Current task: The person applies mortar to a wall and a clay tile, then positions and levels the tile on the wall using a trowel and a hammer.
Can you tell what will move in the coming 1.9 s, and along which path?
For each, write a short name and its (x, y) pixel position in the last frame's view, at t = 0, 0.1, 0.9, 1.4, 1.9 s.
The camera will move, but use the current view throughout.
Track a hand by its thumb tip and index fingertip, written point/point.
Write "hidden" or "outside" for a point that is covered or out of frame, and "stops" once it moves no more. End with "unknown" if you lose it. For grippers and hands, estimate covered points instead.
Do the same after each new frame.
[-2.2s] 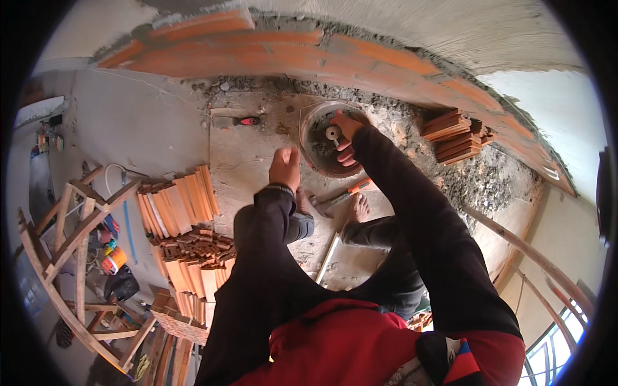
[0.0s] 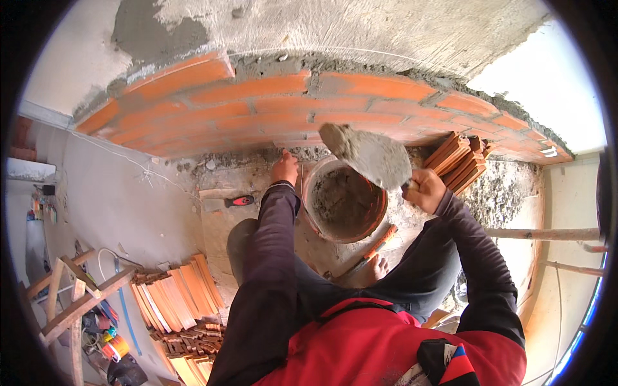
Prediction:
steel trowel with wooden handle: (384, 164) (379, 153) (375, 83) (399, 117) (415, 95)
left hand: (284, 147)/(296, 160) (278, 142)/(288, 152) (252, 199)/(245, 200) (261, 191)/(253, 193) (271, 177)/(263, 181)
right hand: (404, 195)/(402, 190) (398, 183)/(400, 179) (385, 120)/(392, 125) (413, 157)/(417, 165) (422, 114)/(442, 139)

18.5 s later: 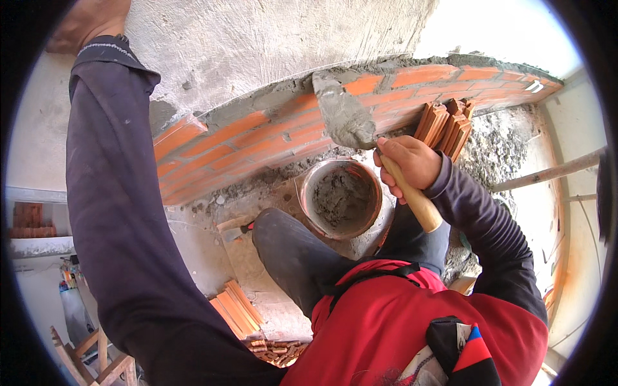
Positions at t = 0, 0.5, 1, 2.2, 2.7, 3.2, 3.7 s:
steel trowel with wooden handle: (355, 128) (346, 125) (346, 125) (318, 103) (368, 91) (390, 111) (357, 115)
right hand: (378, 139)/(378, 166) (363, 134)/(374, 159) (362, 154)/(354, 167) (350, 113)/(366, 109) (402, 92)/(413, 91) (421, 141)/(424, 139) (366, 146)/(368, 150)

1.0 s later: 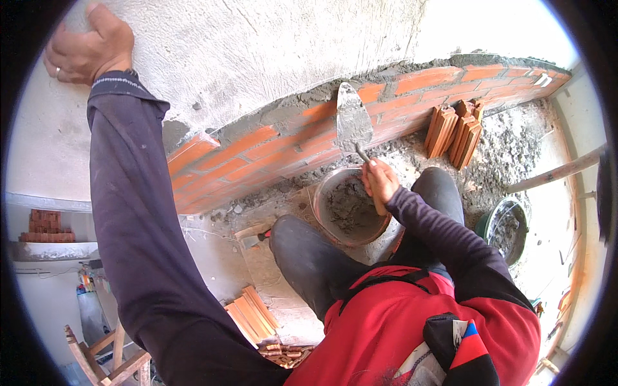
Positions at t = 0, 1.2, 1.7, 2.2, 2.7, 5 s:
steel trowel with wooden handle: (355, 133) (322, 115) (371, 100) (395, 118) (365, 123) (514, 181)
right hand: (371, 161)/(364, 175) (353, 123)/(369, 118) (404, 99)/(415, 97) (427, 147)/(431, 144) (375, 153)/(377, 157) (487, 198)/(491, 197)

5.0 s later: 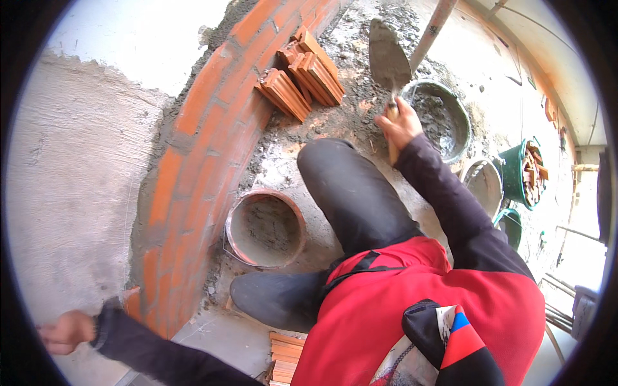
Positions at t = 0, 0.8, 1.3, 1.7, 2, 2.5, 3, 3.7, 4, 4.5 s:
steel trowel with wooden handle: (391, 73) (382, 21) (335, 79) (328, 65) (283, 62) (351, 69) (348, 70) (383, 37) (474, 61) (464, 91)
ribbed orange clay tile: hidden (347, 80) (288, 125) (275, 141) (251, 148) (273, 143) (256, 138) (272, 176) (267, 182) (264, 182)
left hand: (57, 314)/(47, 319) (279, 171)/(276, 163) (250, 172)/(261, 159) (224, 198)/(234, 176) (218, 195)/(228, 176) (230, 176)/(243, 166) (224, 180)/(208, 172) (219, 180)/(244, 141) (228, 178)/(249, 158) (231, 179)/(242, 163)
right hand: (375, 117)/(381, 110) (364, 62)/(371, 47) (338, 72)/(302, 46) (334, 64)/(317, 56) (302, 97)/(287, 76) (311, 118)/(337, 98) (323, 104)/(335, 91) (397, 95)/(398, 94) (488, 100)/(489, 100) (481, 107)/(485, 109)

